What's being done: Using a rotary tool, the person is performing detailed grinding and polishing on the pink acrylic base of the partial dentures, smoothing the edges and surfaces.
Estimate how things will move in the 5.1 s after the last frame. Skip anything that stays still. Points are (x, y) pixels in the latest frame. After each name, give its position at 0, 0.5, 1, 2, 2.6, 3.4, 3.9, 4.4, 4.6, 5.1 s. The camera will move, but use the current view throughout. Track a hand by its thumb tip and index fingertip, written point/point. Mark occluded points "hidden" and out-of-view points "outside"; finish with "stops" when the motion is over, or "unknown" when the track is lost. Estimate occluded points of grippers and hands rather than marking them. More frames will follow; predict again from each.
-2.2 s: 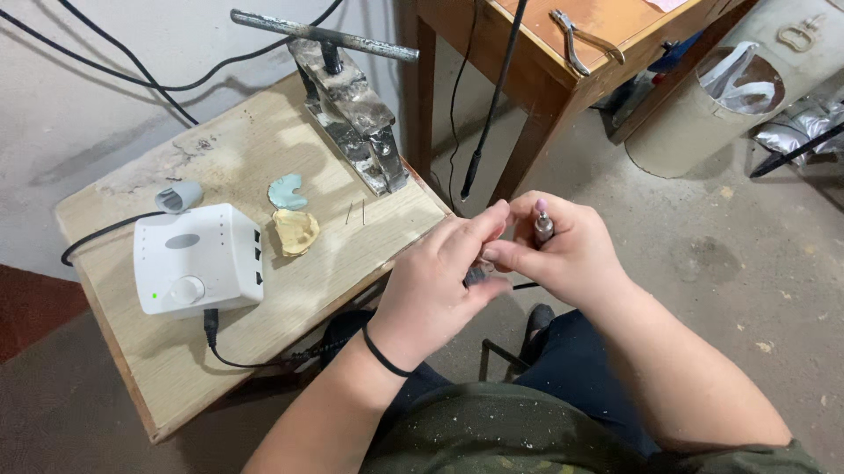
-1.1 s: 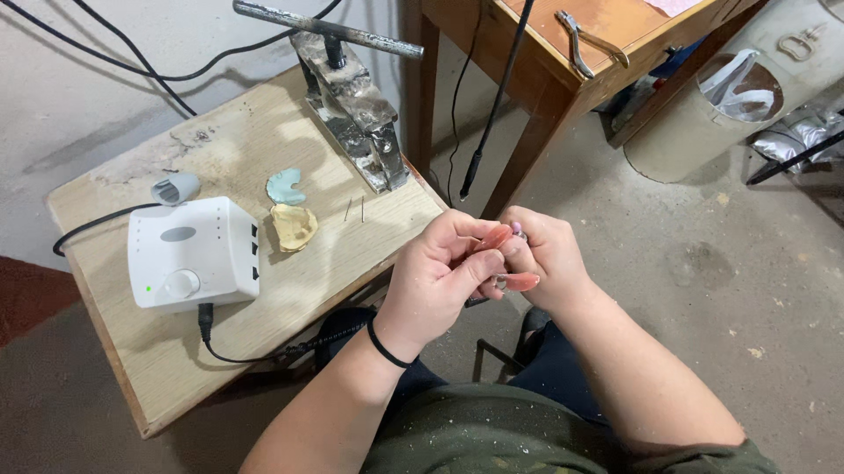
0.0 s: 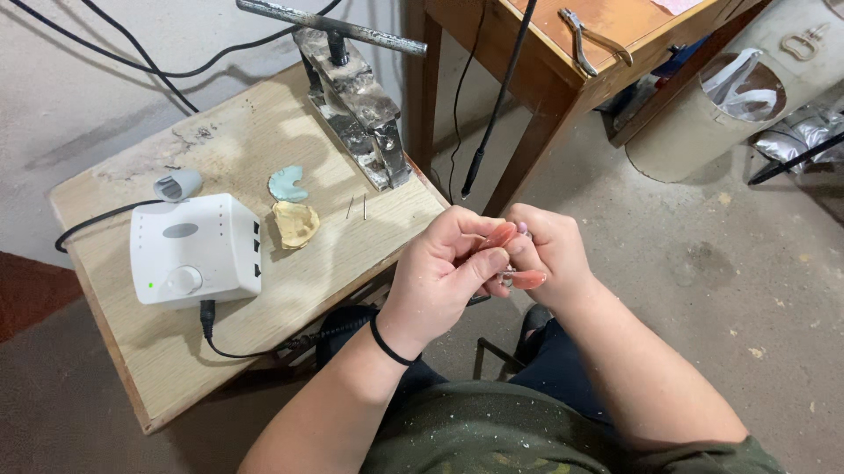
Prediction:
pink partial denture: (509, 258) (496, 267) (489, 277) (502, 269) (509, 255) (495, 258) stops
rotary handpiece with pink bur: (525, 234) (534, 242) (530, 255) (538, 252) (536, 243) (538, 260) stops
left hand: (518, 251)/(516, 229) (508, 260)/(519, 246) (492, 271)/(510, 263) (506, 261)/(520, 250) (517, 250)/(517, 225) (499, 260)/(495, 198) (493, 260)/(498, 206) (495, 258)/(502, 206) (496, 258)/(507, 209) (495, 252)/(500, 204)
right hand: (504, 231)/(517, 250) (503, 258)/(526, 247) (511, 289)/(522, 258) (518, 263)/(529, 257) (513, 249)/(530, 241) (513, 288)/(517, 269) (509, 290)/(514, 274) (512, 281)/(518, 269) (509, 286)/(509, 271) (504, 279)/(507, 270)

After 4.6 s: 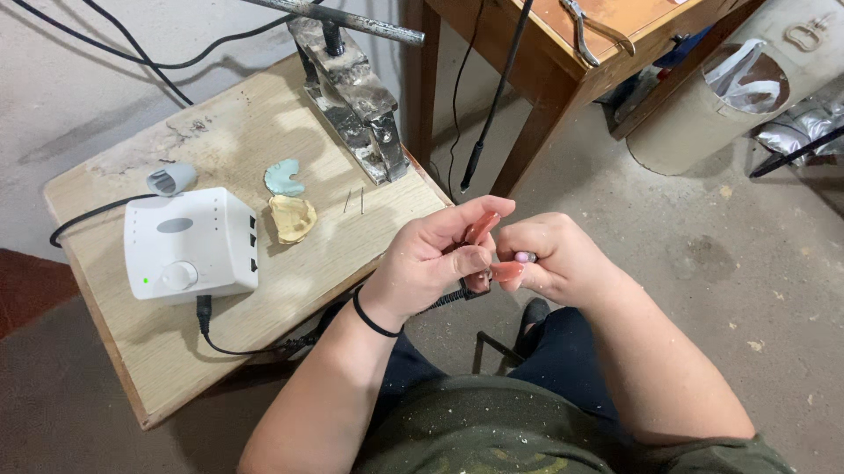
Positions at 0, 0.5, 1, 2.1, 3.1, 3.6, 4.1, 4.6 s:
rotary handpiece with pink bur: (527, 258) (530, 255) (530, 257) (522, 265) (528, 256) (533, 253) (526, 232) (518, 239)
left hand: (494, 254)/(505, 205) (493, 248)/(499, 199) (492, 244)/(495, 194) (493, 257)/(519, 213) (491, 246)/(502, 197) (497, 241)/(496, 193) (492, 248)/(490, 216) (494, 251)/(495, 219)
right hand: (507, 282)/(507, 268) (503, 275)/(505, 266) (501, 269)/(514, 257) (496, 296)/(503, 271) (500, 286)/(501, 270) (506, 260)/(514, 254) (504, 243)/(520, 246) (500, 253)/(509, 261)

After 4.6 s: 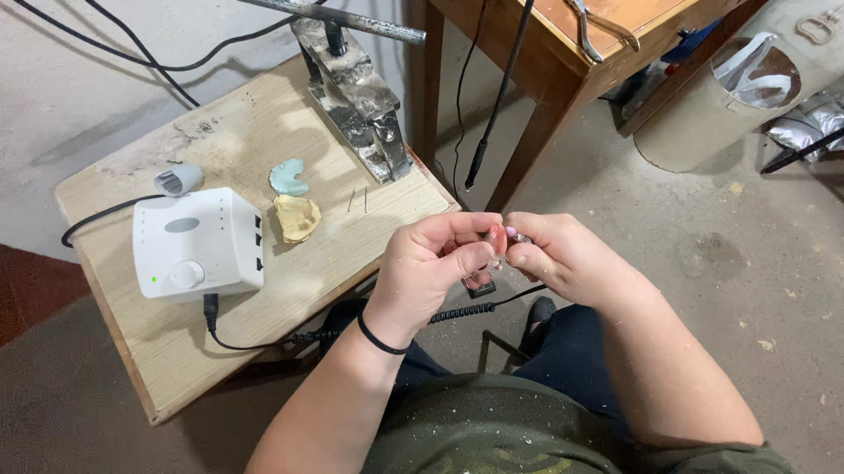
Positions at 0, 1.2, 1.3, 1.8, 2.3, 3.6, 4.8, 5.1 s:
pink partial denture: (493, 245) (481, 245) (480, 245) (481, 244) (475, 239) (478, 234) (497, 246) (492, 238)
rotary handpiece with pink bur: (521, 237) (535, 242) (531, 244) (524, 246) (521, 245) (538, 236) (544, 265) (528, 280)
left hand: (496, 249)/(497, 217) (474, 237)/(480, 232) (473, 239)/(480, 233) (475, 238)/(485, 236) (471, 231)/(480, 228) (480, 232)/(487, 221) (505, 252)/(500, 226) (467, 222)/(491, 202)
right hand: (502, 251)/(512, 259) (509, 259)/(528, 245) (505, 258)/(531, 249) (502, 258)/(530, 251) (498, 254)/(527, 250) (488, 245)/(494, 237) (490, 246)/(488, 244) (473, 263)/(490, 265)

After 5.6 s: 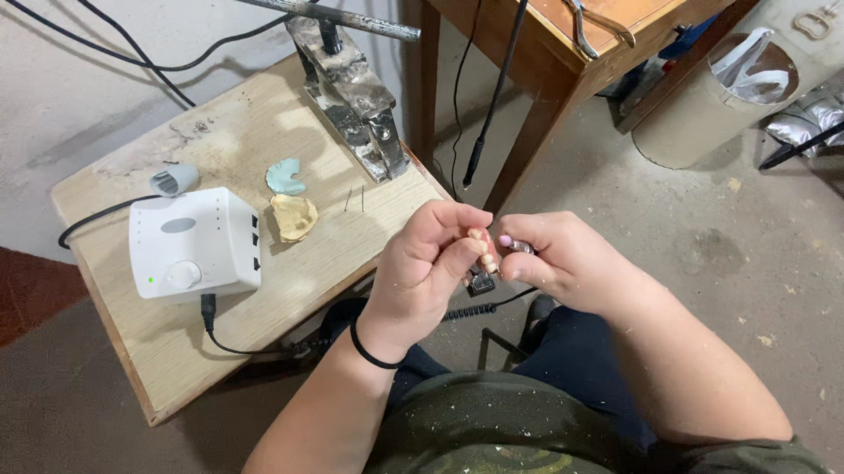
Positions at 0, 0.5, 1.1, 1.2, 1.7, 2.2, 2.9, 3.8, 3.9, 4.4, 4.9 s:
rotary handpiece with pink bur: (521, 246) (519, 253) (517, 262) (516, 263) (521, 243) (515, 244) (516, 248) (516, 255) (515, 256) (545, 247) (568, 251)
left hand: (483, 239)/(493, 217) (485, 238)/(493, 225) (482, 238)/(488, 226) (483, 238)/(488, 229) (492, 257)/(492, 245) (490, 247)/(493, 242) (487, 238)/(490, 236) (475, 227)/(478, 222) (473, 225)/(475, 223) (466, 216)/(474, 219) (492, 271)/(504, 243)
right hand: (496, 267)/(500, 256) (493, 278)/(491, 260) (490, 275)/(497, 277) (491, 276)/(499, 274) (493, 264)/(498, 251) (490, 258)/(492, 248) (492, 259)/(499, 255) (487, 271)/(497, 265) (486, 270)/(499, 267) (478, 248)/(479, 229) (503, 261)/(514, 250)

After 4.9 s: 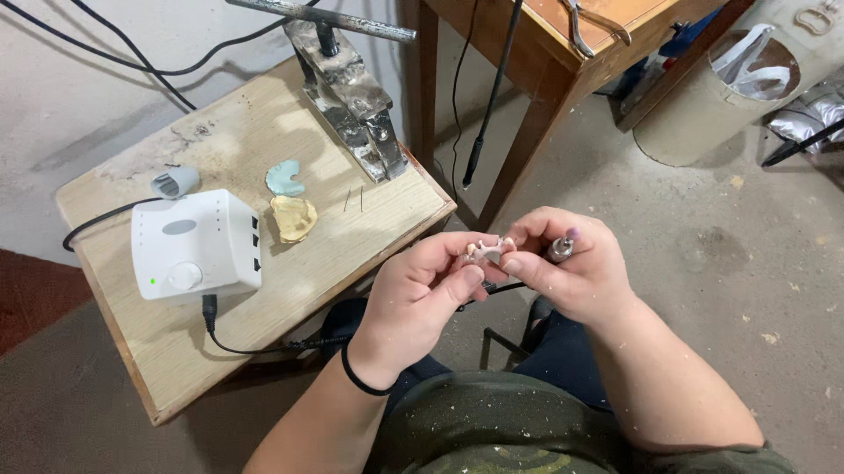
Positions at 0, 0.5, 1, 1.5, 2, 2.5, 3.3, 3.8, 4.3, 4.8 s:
pink partial denture: (489, 253) (483, 258) (480, 258) (493, 254) (511, 253) (481, 240) (483, 241) (473, 229) (486, 238) (488, 238)
rotary handpiece with pink bur: (562, 248) (530, 253) (521, 257) (563, 256) (583, 247) (551, 249) (504, 261) (527, 241) (524, 256) (514, 262)
left hand: (486, 268)/(499, 241) (482, 262)/(491, 258) (484, 265)/(495, 262) (490, 269)/(487, 249) (491, 287)/(494, 259) (493, 281)/(489, 262) (488, 277)/(483, 258) (482, 272)/(483, 250) (478, 266)/(483, 257) (479, 266)/(485, 263)
right hand: (498, 258)/(509, 248) (501, 267)/(519, 260) (496, 268)/(511, 264) (503, 251)/(500, 238) (526, 251)/(524, 255) (515, 250)/(523, 244) (494, 264)/(510, 283) (518, 244)/(526, 272) (508, 265)/(520, 275) (484, 269)/(509, 277)

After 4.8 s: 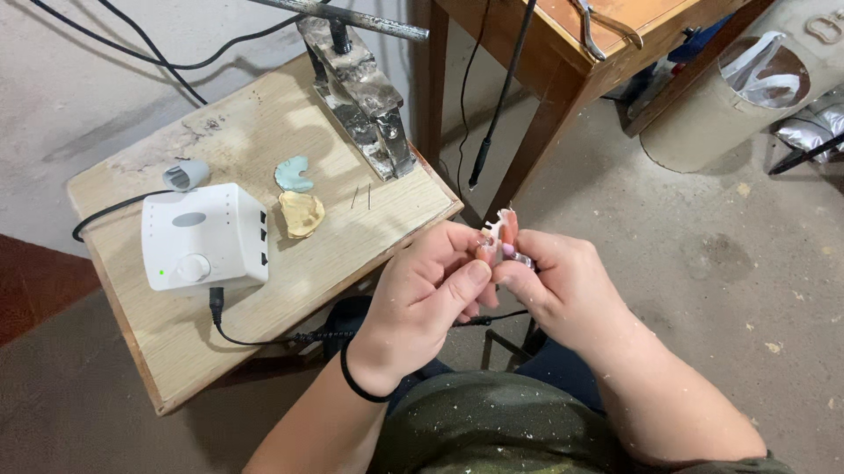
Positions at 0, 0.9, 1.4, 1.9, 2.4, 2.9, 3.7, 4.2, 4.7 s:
pink partial denture: (498, 236) (494, 232) (507, 248) (510, 248) (511, 250) (517, 250) (513, 238) stops
rotary handpiece with pink bur: (522, 261) (568, 242) (598, 259) (598, 256) (600, 260) (597, 255) (538, 272) stops
left hand: (489, 263)/(495, 260) (474, 257)/(484, 257) (491, 284)/(509, 247) (487, 278)/(508, 250) (485, 272)/(505, 244) (489, 274)/(508, 244) (488, 271)/(499, 256) stops
right hand: (493, 266)/(517, 276) (528, 240)/(537, 219) (534, 254)/(542, 237) (538, 253)/(543, 234) (537, 256)/(549, 241) (537, 254)/(543, 237) (502, 284)/(514, 272) (498, 279)/(506, 278) (498, 278)/(520, 281)

